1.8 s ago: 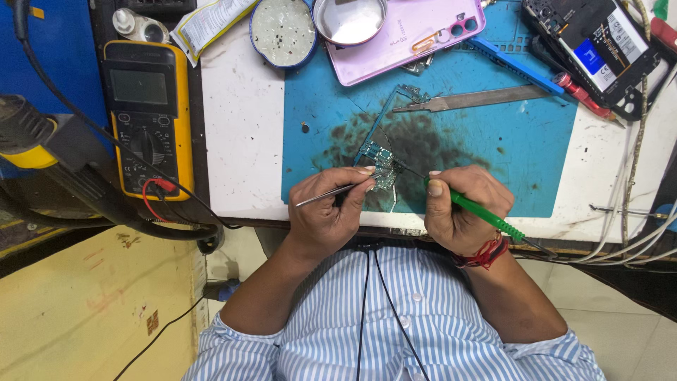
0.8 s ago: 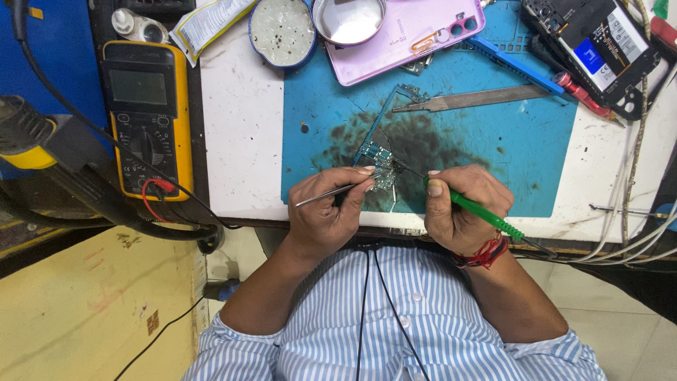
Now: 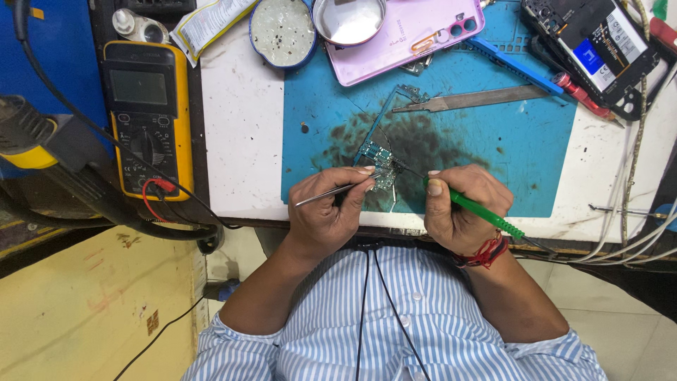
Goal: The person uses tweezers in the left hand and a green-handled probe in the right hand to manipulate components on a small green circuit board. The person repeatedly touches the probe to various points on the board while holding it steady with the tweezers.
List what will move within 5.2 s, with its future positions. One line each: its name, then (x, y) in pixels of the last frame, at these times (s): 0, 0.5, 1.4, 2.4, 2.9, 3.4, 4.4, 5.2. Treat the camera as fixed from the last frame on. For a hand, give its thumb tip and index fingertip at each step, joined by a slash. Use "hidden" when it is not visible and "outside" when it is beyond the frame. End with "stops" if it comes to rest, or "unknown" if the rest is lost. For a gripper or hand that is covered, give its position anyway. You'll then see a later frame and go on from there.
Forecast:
metal tweezers: (336, 190) (336, 191) (332, 191) (303, 173) (285, 174) (291, 173) (339, 159) (336, 156)
green-handled probe: (465, 203) (465, 202) (476, 205) (485, 222) (404, 218) (425, 209) (500, 181) (487, 184)
small green circuit board: (378, 161) (377, 160) (381, 163) (377, 173) (370, 180) (387, 187) (404, 151) (402, 151)
left hand: (371, 182)/(363, 176) (371, 180)/(363, 176) (368, 183)/(358, 176) (349, 167)/(348, 160) (318, 168)/(314, 156) (327, 169)/(325, 159) (378, 154)/(377, 143) (377, 151)/(377, 146)
right hand: (432, 179)/(441, 178) (431, 178)/(440, 176) (445, 179)/(448, 176) (459, 194)/(463, 194) (369, 214)/(393, 164) (384, 220)/(411, 162) (465, 154)/(481, 146) (452, 167)/(462, 166)

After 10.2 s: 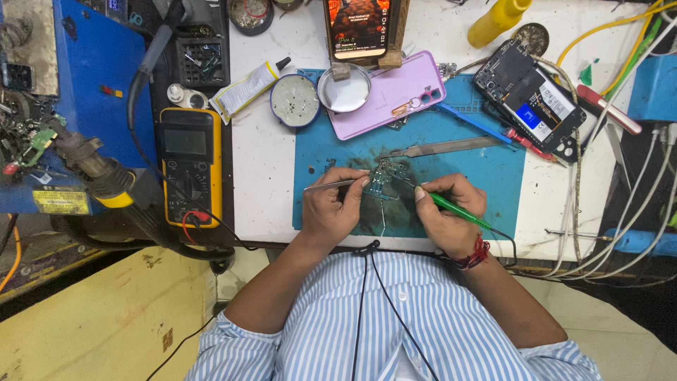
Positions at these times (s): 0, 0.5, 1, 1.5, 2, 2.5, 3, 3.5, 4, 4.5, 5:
metal tweezers: (336, 184) (336, 186) (335, 192) (299, 196) (293, 198) (324, 197) (346, 194) (361, 189) stops
green-handled probe: (444, 204) (471, 223) (475, 240) (402, 226) (442, 219) (437, 205) (457, 198) (468, 215) stops
small green circuit board: (382, 180) (386, 185) (385, 193) (375, 209) (388, 197) (401, 185) (397, 181) (398, 175) stops
left hand: (364, 179)/(363, 174) (366, 183)/(361, 179) (363, 192)/(362, 189) (324, 189)/(320, 182) (312, 189)/(308, 184) (354, 191)/(349, 185) (378, 192)/(376, 183) (392, 189)/(388, 182) stops
right hand: (421, 189)/(428, 188) (451, 203)/(459, 201) (452, 212)/(455, 200) (380, 230)/(382, 192) (406, 201)/(435, 189) (412, 215)/(424, 183) (443, 204)/(467, 172) (450, 204)/(457, 200) stops

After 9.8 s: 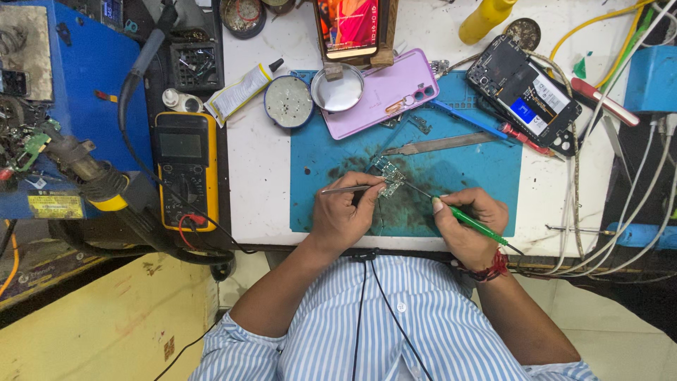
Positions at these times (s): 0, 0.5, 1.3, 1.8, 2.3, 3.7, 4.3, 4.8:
metal tweezers: (351, 188) (352, 187) (351, 188) (350, 187) (350, 188) (297, 219) (324, 208) (322, 208)
green-handled probe: (456, 214) (456, 213) (456, 212) (455, 211) (454, 213) (389, 222) (431, 228) (428, 222)
small green circuit board: (388, 175) (388, 175) (388, 174) (387, 174) (385, 176) (357, 211) (366, 206) (364, 202)
left hand: (382, 186)/(378, 181) (381, 186)/(377, 181) (381, 185)/(377, 180) (381, 185)/(376, 180) (381, 186)/(377, 181) (320, 211)/(312, 204) (352, 200)/(350, 195) (352, 198)/(349, 195)
right hand: (438, 201)/(445, 202) (438, 200)/(445, 201) (438, 201)/(444, 200) (438, 200)/(445, 199) (438, 202)/(444, 202) (367, 228)/(375, 198) (411, 214)/(418, 210) (408, 210)/(417, 209)

